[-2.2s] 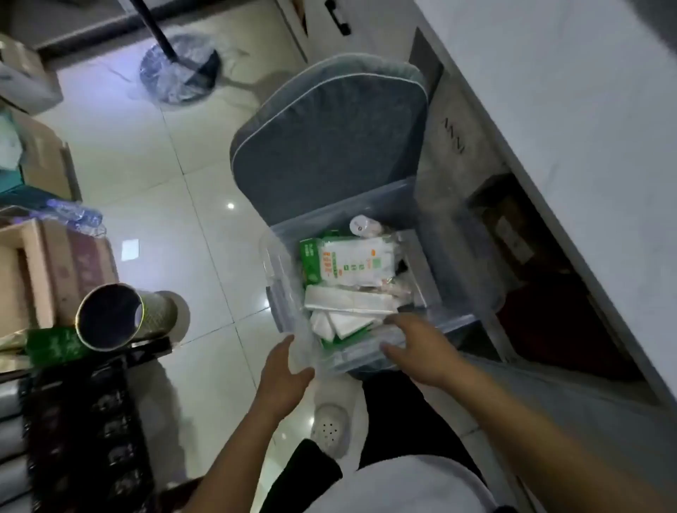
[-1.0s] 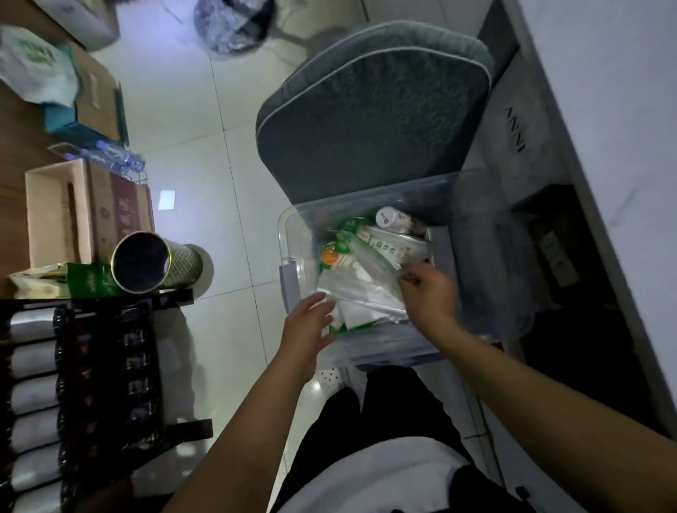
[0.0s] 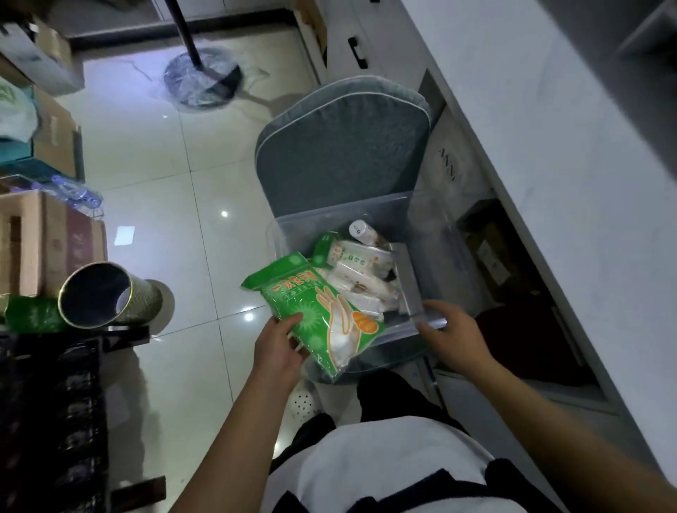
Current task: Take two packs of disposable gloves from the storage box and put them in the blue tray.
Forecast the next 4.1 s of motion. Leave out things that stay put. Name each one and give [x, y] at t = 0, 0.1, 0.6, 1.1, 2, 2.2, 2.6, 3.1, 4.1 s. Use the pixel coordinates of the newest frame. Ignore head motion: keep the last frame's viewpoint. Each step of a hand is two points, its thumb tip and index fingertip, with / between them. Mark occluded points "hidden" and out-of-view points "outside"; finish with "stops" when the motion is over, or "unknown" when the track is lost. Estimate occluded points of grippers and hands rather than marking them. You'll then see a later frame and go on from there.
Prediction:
green pack of disposable gloves: [315, 312] [309, 313] [317, 315] [337, 312] [360, 283] [395, 291] [448, 333] outside outside
green pack of disposable gloves: [355, 256] [355, 256] [355, 256] [358, 253] [503, 249] outside outside outside hidden
left hand: [305, 317]/[299, 304] [300, 320]/[295, 308] [314, 324]/[305, 315] [331, 317]/[322, 311] [349, 288]/[345, 269] [382, 291]/[375, 270] [436, 328]/[434, 304] [671, 380]/[667, 346] [675, 330]/[654, 299]
right hand: [417, 326]/[423, 307] [410, 299]/[419, 286] [391, 256]/[392, 253] [390, 263]/[387, 263] [540, 283]/[541, 281] outside [589, 365]/[621, 355] outside outside

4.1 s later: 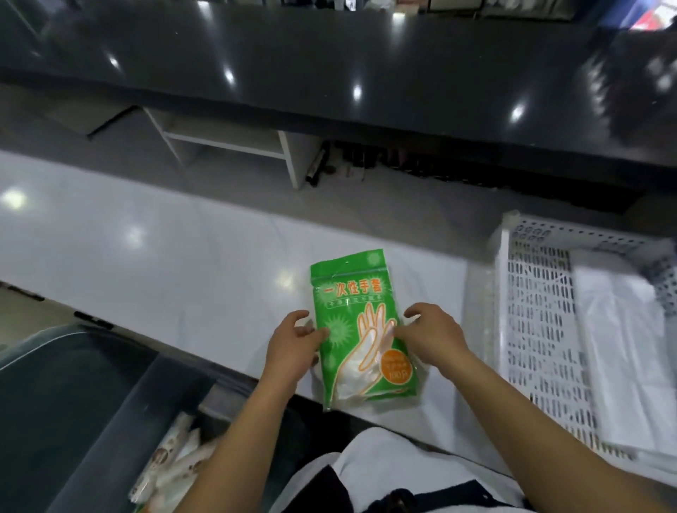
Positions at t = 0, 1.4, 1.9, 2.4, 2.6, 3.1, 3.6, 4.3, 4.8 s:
green pack of disposable gloves: [362, 328] outside outside outside outside outside outside outside outside
left hand: [327, 328]/[310, 312] outside outside outside outside outside outside outside outside
right hand: [390, 327]/[403, 313] outside outside outside outside outside outside outside outside

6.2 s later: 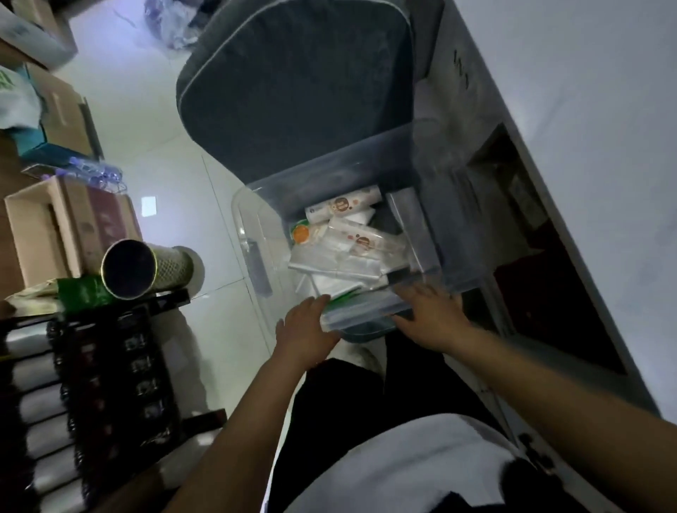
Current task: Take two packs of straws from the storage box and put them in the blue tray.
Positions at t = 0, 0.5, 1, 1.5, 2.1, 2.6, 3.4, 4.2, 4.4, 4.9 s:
clear rubber-banded pack of straws: [334, 263] [334, 263] [342, 254] [359, 239] [363, 277] [414, 295] [415, 295] [438, 306] [446, 306] [446, 302]
clear flat pack of straws: [414, 228] [414, 228] [414, 228] [414, 228] [414, 228] [414, 228] [414, 228] [414, 228] [410, 223] [397, 207]
left hand: [341, 329]/[327, 292] [328, 285]/[342, 257] [324, 254]/[337, 247] [332, 242]/[343, 234] [347, 266]/[358, 272] [350, 269]/[346, 250] [336, 261]/[337, 258] [409, 217]/[403, 208] unknown
right hand: [391, 314]/[393, 289] [397, 316]/[399, 303] [395, 293]/[397, 284] [407, 238]/[394, 247] [372, 279]/[369, 270] [417, 300]/[421, 295] [419, 300]/[423, 291] [440, 314]/[445, 311] [450, 316]/[453, 314] [449, 309]/[454, 301]

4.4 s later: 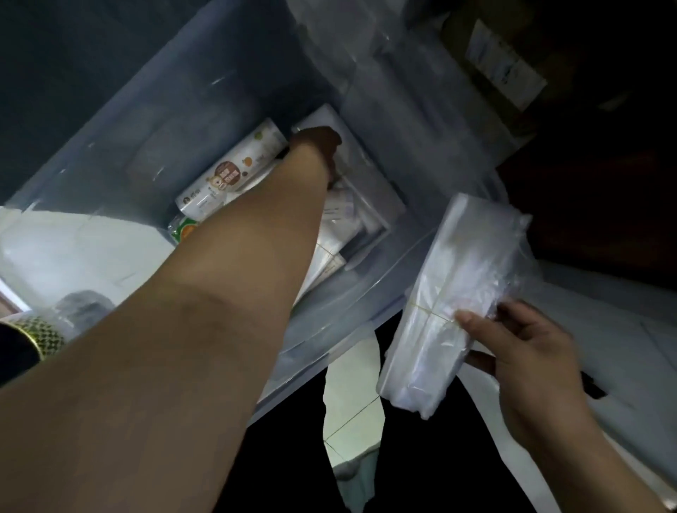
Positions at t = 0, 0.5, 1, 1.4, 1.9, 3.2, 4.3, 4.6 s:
clear rubber-banded pack of straws: [450, 307] [451, 313] [186, 346] hidden hidden hidden outside outside
clear flat pack of straws: [324, 162] [299, 150] hidden hidden hidden hidden hidden hidden

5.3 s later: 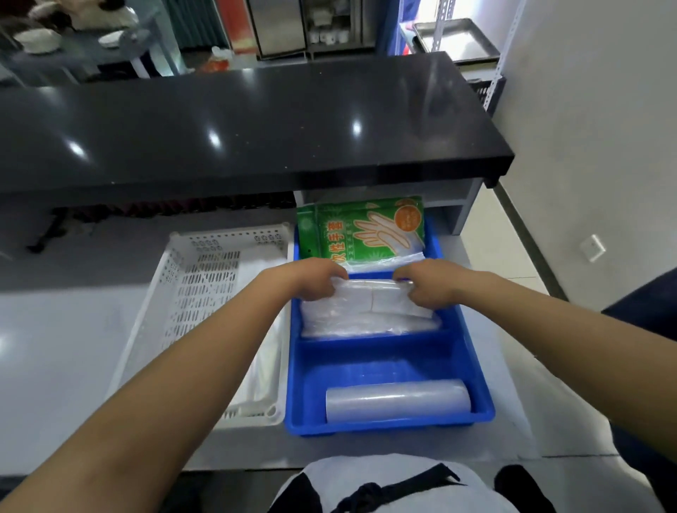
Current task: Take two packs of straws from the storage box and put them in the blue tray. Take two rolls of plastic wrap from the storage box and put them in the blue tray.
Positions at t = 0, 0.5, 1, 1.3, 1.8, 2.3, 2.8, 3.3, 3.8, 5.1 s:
left hand: [330, 289]/[345, 277] [334, 299]/[349, 272] [327, 311]/[339, 272] [334, 363]/[302, 318] outside outside outside outside outside outside
right hand: [409, 293]/[389, 281] [410, 306]/[397, 291] [403, 305]/[399, 280] [382, 345]/[373, 307] outside outside outside outside outside outside

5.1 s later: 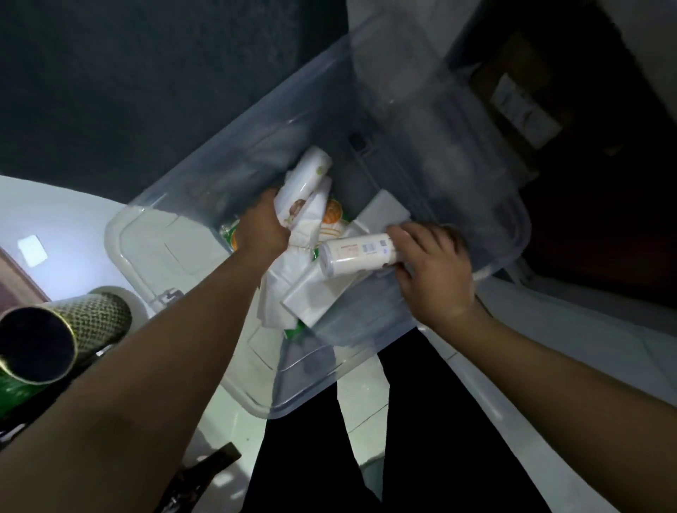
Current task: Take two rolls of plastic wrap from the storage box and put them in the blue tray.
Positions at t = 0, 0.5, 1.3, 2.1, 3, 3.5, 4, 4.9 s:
white printed roll of plastic wrap: [299, 191] [260, 224] hidden hidden outside outside outside outside
white printed roll of plastic wrap: [376, 253] [427, 238] outside outside outside outside outside outside
left hand: [295, 220]/[280, 196] [288, 309]/[226, 218] unknown
right hand: [398, 267]/[393, 231] [450, 289]/[461, 221] outside outside outside unknown

